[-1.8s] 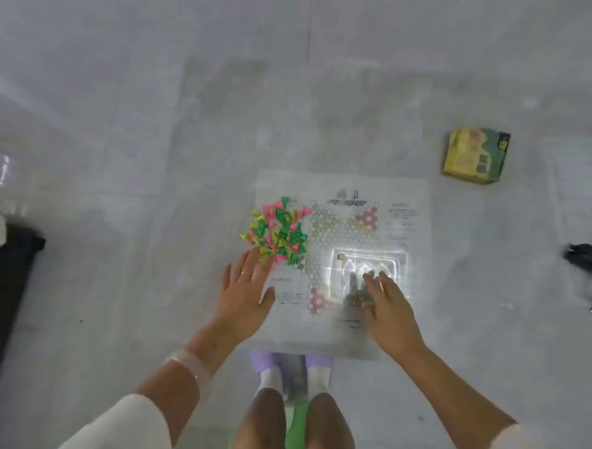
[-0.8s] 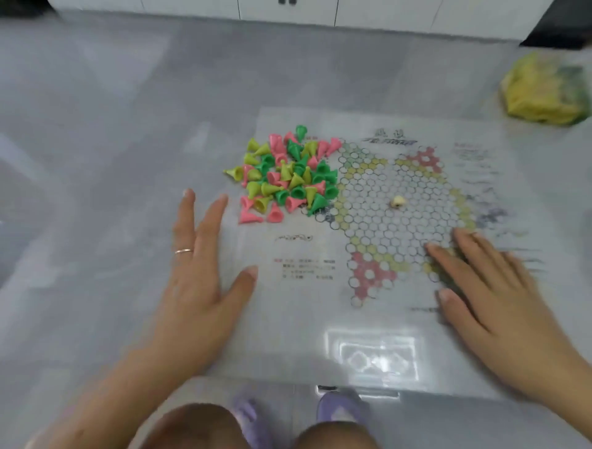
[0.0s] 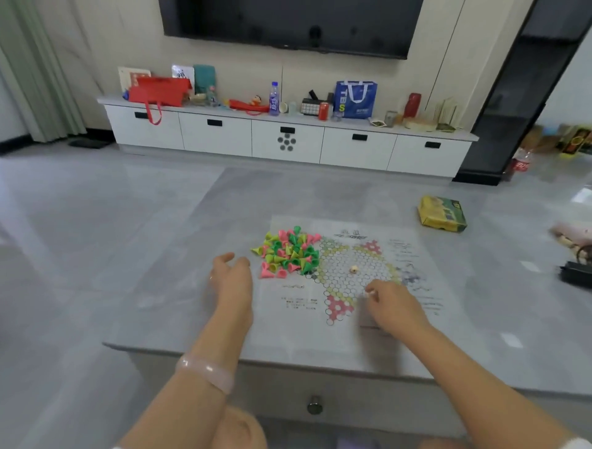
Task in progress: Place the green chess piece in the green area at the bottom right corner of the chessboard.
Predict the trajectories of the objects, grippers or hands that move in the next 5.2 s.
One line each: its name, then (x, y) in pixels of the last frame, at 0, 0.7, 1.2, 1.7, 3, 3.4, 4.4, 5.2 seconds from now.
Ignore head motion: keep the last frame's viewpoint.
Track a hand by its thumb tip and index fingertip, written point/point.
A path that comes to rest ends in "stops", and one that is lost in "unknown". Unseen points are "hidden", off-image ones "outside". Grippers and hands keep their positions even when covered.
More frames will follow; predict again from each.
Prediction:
green cone game piece: hidden hidden hidden hidden hidden hidden (420, 318) (412, 326)
handful of green cone game pieces: hidden hidden (313, 261) (313, 258) (328, 241) (342, 269) (325, 282) (326, 281)
left hand: (242, 261)/(233, 252) (288, 239)/(298, 231) (273, 244)/(285, 236) (272, 241)/(284, 235) (304, 244)/(322, 242) (345, 261)/(363, 256) (336, 269)/(341, 262) (337, 269)/(340, 262)
right hand: (373, 288)/(365, 283) (319, 247)/(314, 227) (305, 261)/(298, 241) (309, 259)/(311, 253) (311, 244)/(307, 243) (348, 270)/(335, 255) (418, 323)/(415, 318) (411, 330)/(406, 323)

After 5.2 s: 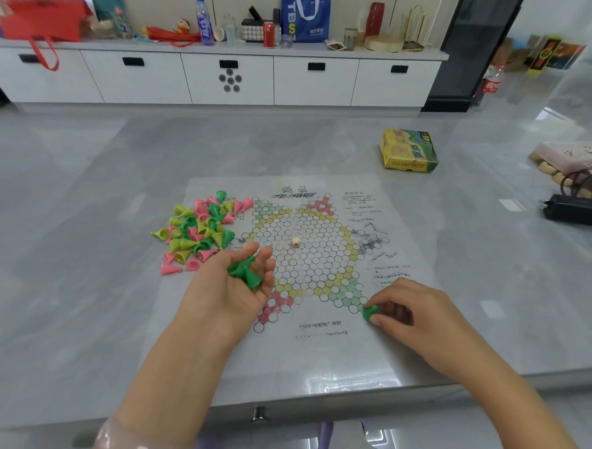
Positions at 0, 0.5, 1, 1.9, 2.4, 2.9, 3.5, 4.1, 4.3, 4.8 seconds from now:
green cone game piece: hidden hidden hidden (338, 266) (368, 289) (366, 298) (363, 297) stops
green cone game piece: hidden hidden hidden hidden (292, 269) (284, 248) (284, 246) (294, 249) (303, 257) (315, 265)
handful of green cone game pieces: (245, 272) (307, 284) (304, 287) (302, 278) (287, 285) (277, 277) (276, 277) (280, 284) (288, 291) (291, 303)
left hand: (260, 252)/(265, 240) (300, 260)/(338, 260) (298, 263)/(340, 263) (331, 266)/(338, 270) (292, 270)/(307, 252) (283, 242)/(289, 246) (285, 239)/(288, 245) (294, 247)/(297, 250) (301, 256)/(308, 254) (314, 265)/(320, 272)
right hand: (368, 318)/(363, 310) (340, 263)/(329, 256) (315, 278)/(301, 266) (333, 272)/(324, 262) (369, 289)/(360, 286) (371, 300)/(361, 294) (369, 299)/(362, 295) (382, 279)/(369, 265) (338, 259)/(326, 250) (323, 260)/(314, 257)

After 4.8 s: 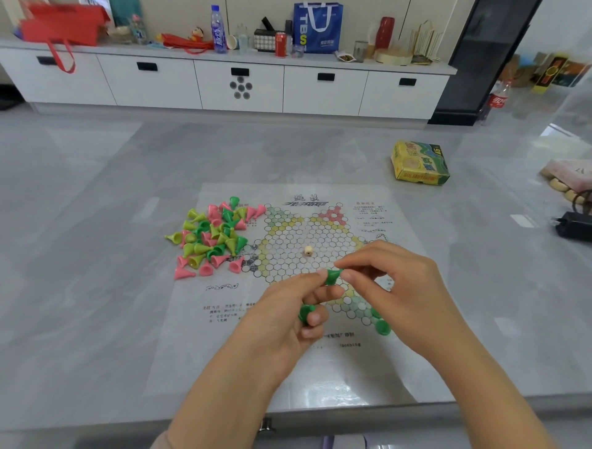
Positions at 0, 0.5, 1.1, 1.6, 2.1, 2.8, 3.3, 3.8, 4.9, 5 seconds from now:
green cone game piece: (332, 276) (365, 312) (368, 319) stops
green cone game piece: hidden hidden hidden hidden hidden hidden hidden (197, 224) (182, 234) (241, 205)
handful of green cone game pieces: (306, 313) (316, 290) (315, 274) (315, 274) (316, 273) (309, 287) (199, 295) (110, 282) (177, 272) (188, 274)
left hand: (330, 275)/(336, 283) (315, 292)/(321, 272) (313, 273)/(320, 267) (313, 271)/(319, 265) (313, 272)/(321, 264) (308, 270)/(320, 264) (206, 274)/(214, 257) (110, 258)/(119, 242) (183, 243)/(189, 238) (192, 247)/(199, 242)
right hand: (341, 272)/(332, 268) (362, 301)/(362, 305) (364, 308)/(363, 310) (364, 308)/(361, 307) (366, 305)/(369, 312) (369, 290)/(365, 300) (262, 246)/(250, 238) (195, 226)/(188, 223) (182, 239)/(167, 225) (249, 211)/(229, 198)

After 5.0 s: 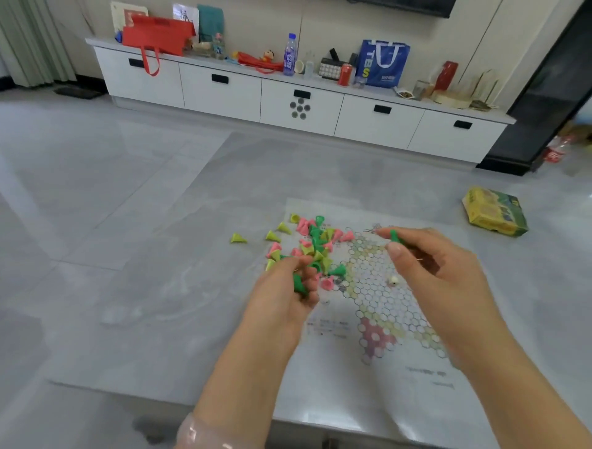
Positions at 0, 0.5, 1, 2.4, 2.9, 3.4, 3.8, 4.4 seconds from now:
green cone game piece: (396, 238) outside outside (474, 342) (484, 345) stops
green cone game piece: (339, 271) (339, 271) hidden (385, 291) (397, 302) (440, 329) (472, 323) (461, 344)
handful of green cone game pieces: (300, 285) hidden hidden (356, 293) (368, 301) (404, 322) hidden hidden
left hand: (305, 261)/(315, 258) (345, 274)/(344, 259) (343, 259)/(336, 264) (370, 281)/(385, 294) (387, 292)/(398, 305) (427, 314)/(435, 330) (405, 318)/(411, 317) (404, 296)/(407, 310)
right hand: (391, 242)/(379, 228) (585, 288)/outside outside (469, 340)/(463, 336) (489, 325)/(482, 314) (447, 328)/(443, 327) (470, 310)/(472, 318) (459, 327)/(458, 333)

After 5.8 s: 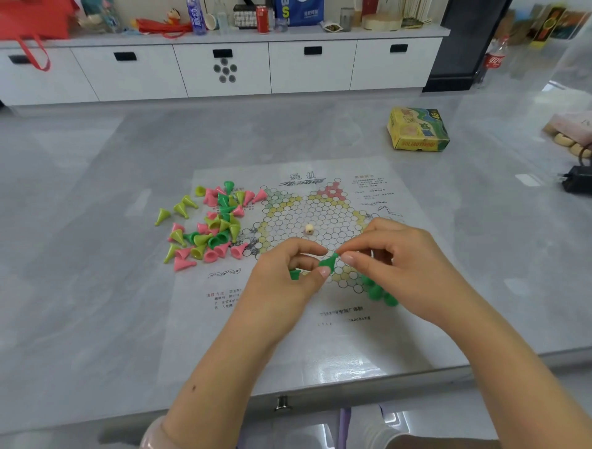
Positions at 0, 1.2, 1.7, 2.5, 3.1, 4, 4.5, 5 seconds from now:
green cone game piece: (328, 263) (351, 246) (350, 245) (347, 248) (344, 249) (352, 244) (356, 261) (359, 285)
green cone game piece: hidden hidden hidden hidden hidden hidden (277, 246) (299, 255)
handful of green cone game pieces: (295, 274) hidden hidden (172, 214) (162, 205) (220, 245) (260, 272) (276, 286)
pink cone game piece: hidden hidden hidden (212, 263) (212, 263) (208, 290) hidden hidden
left hand: (333, 262)/(333, 249) (204, 234)/(223, 224) (201, 239)/(217, 225) (165, 193)/(184, 203) (162, 196)/(172, 190) (217, 218)/(211, 225) (277, 235)/(283, 246) (295, 248)/(299, 258)
right hand: (338, 255)/(330, 257) (358, 237)/(356, 245) (357, 236)/(355, 244) (355, 238)/(352, 247) (353, 238)/(350, 247) (361, 234)/(358, 243) (361, 251)/(362, 257) (355, 270)/(360, 276)

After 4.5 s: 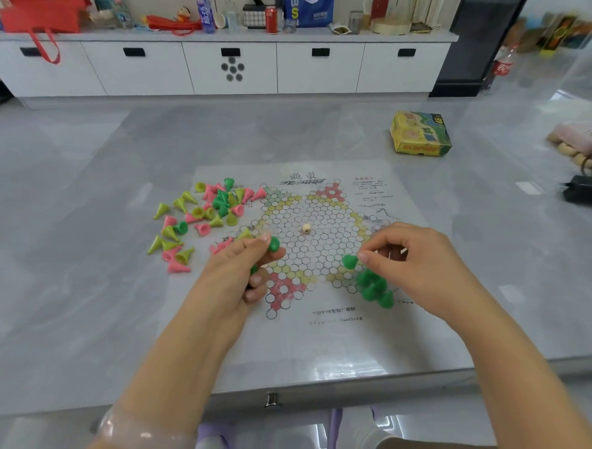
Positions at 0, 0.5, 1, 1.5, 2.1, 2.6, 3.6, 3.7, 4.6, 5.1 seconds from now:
green cone game piece: (350, 262) (353, 286) stops
green cone game piece: (273, 243) (294, 253) (292, 254) (294, 254) (293, 254) (298, 257) (377, 218) (382, 227) (370, 258) (370, 259)
handful of green cone game pieces: (254, 269) (270, 284) (268, 285) (269, 285) (269, 284) (273, 287) (275, 271) (276, 267) (274, 268) (269, 267)
left hand: (273, 233)/(278, 244) (291, 247)/(294, 257) (288, 247)/(292, 258) (289, 247)/(294, 258) (288, 248)/(292, 257) (294, 252)/(298, 262) (283, 256)/(290, 243) (280, 263)/(288, 239) (290, 236)/(292, 236) (286, 233)/(293, 234)
right hand: (356, 252)/(356, 258) (350, 270)/(355, 277) (350, 273)/(355, 280) (349, 272)/(350, 275) (349, 273)/(351, 278) (349, 262)/(349, 270) (389, 206)/(383, 206) (388, 218)/(384, 220) (372, 245)/(370, 248) (371, 245)/(368, 249)

